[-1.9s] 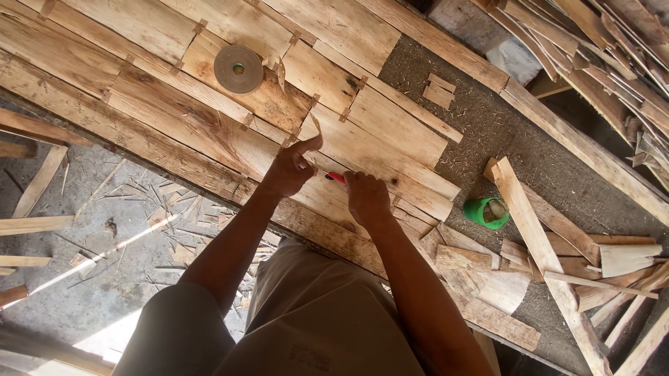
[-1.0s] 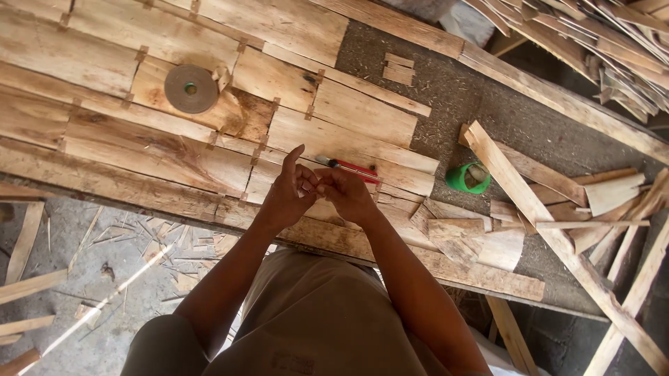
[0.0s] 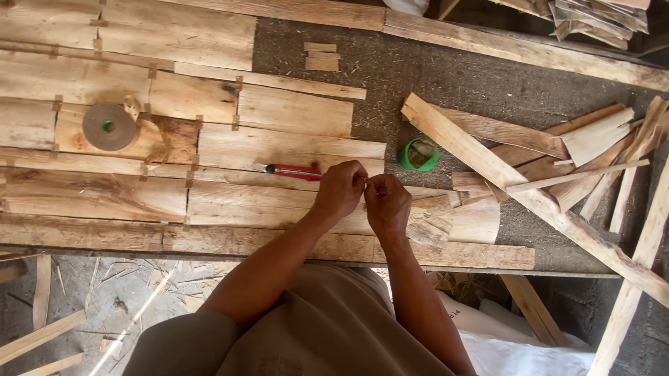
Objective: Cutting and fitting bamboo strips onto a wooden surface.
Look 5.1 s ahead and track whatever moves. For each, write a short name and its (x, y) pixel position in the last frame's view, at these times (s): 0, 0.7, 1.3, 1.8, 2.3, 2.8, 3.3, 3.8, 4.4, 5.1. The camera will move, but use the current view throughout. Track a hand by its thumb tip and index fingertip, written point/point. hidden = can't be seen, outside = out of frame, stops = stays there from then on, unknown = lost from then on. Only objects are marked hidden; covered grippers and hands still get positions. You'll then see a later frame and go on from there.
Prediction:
short piece of brown paper tape: (365, 183) (414, 168) (412, 157) (407, 151) (407, 152) (411, 150) stops
left hand: (363, 178)/(362, 176) (415, 161)/(412, 156) (397, 148)/(395, 146) (405, 154)/(387, 147) (400, 151)/(384, 151) (410, 153)/(388, 151) (397, 149)/(385, 159) (405, 148)/(401, 140) (405, 146)/(405, 135) (407, 148)/(408, 141)
right hand: (368, 181)/(372, 183) (419, 166)/(417, 168) (418, 160)/(417, 161) (413, 153)/(422, 150) (415, 158)/(422, 154) (415, 155)/(424, 155) (423, 153)/(431, 153) (419, 151)/(427, 149) (415, 152)/(427, 144) (411, 149)/(418, 151)

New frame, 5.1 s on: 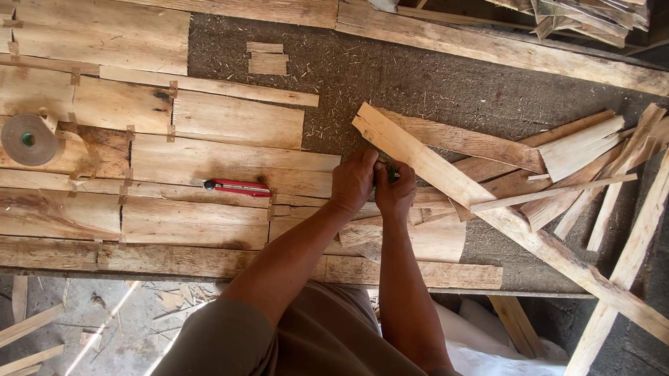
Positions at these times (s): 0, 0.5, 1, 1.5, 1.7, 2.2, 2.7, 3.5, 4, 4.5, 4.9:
short piece of brown paper tape: (383, 164) (383, 166) (377, 172) (376, 169) (376, 165) (395, 165) (362, 54) (334, 26) (327, 23) stops
left hand: (373, 165)/(373, 158) (369, 167)/(371, 153) (370, 173)/(366, 152) (377, 167)/(353, 155) (375, 163)/(353, 158) (370, 164)/(348, 160) (315, 73)/(305, 48) (329, 56)/(323, 18) (331, 58)/(322, 21) (330, 62)/(324, 24) (328, 62)/(322, 27)
right hand: (380, 164)/(389, 164) (395, 166)/(394, 161) (386, 172)/(386, 173) (382, 166)/(385, 174) (381, 167)/(384, 175) (404, 168)/(403, 169) (370, 56)/(372, 55) (346, 26)/(347, 29) (329, 17)/(336, 25) (327, 18)/(335, 26) (331, 17)/(344, 23)

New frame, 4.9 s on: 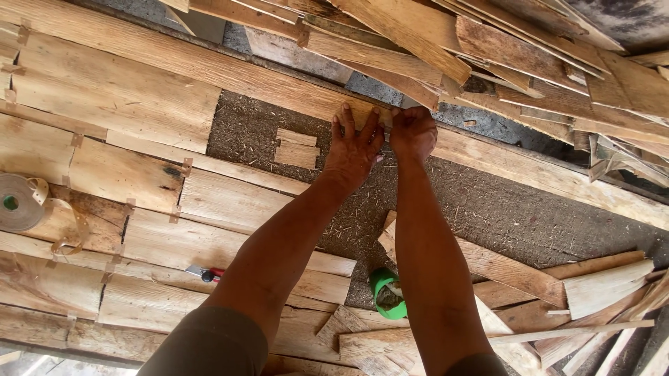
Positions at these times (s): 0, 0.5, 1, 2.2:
right hand: (392, 110)/(404, 117) (390, 111)/(406, 118) (386, 113)/(405, 120) (410, 111)/(410, 113)

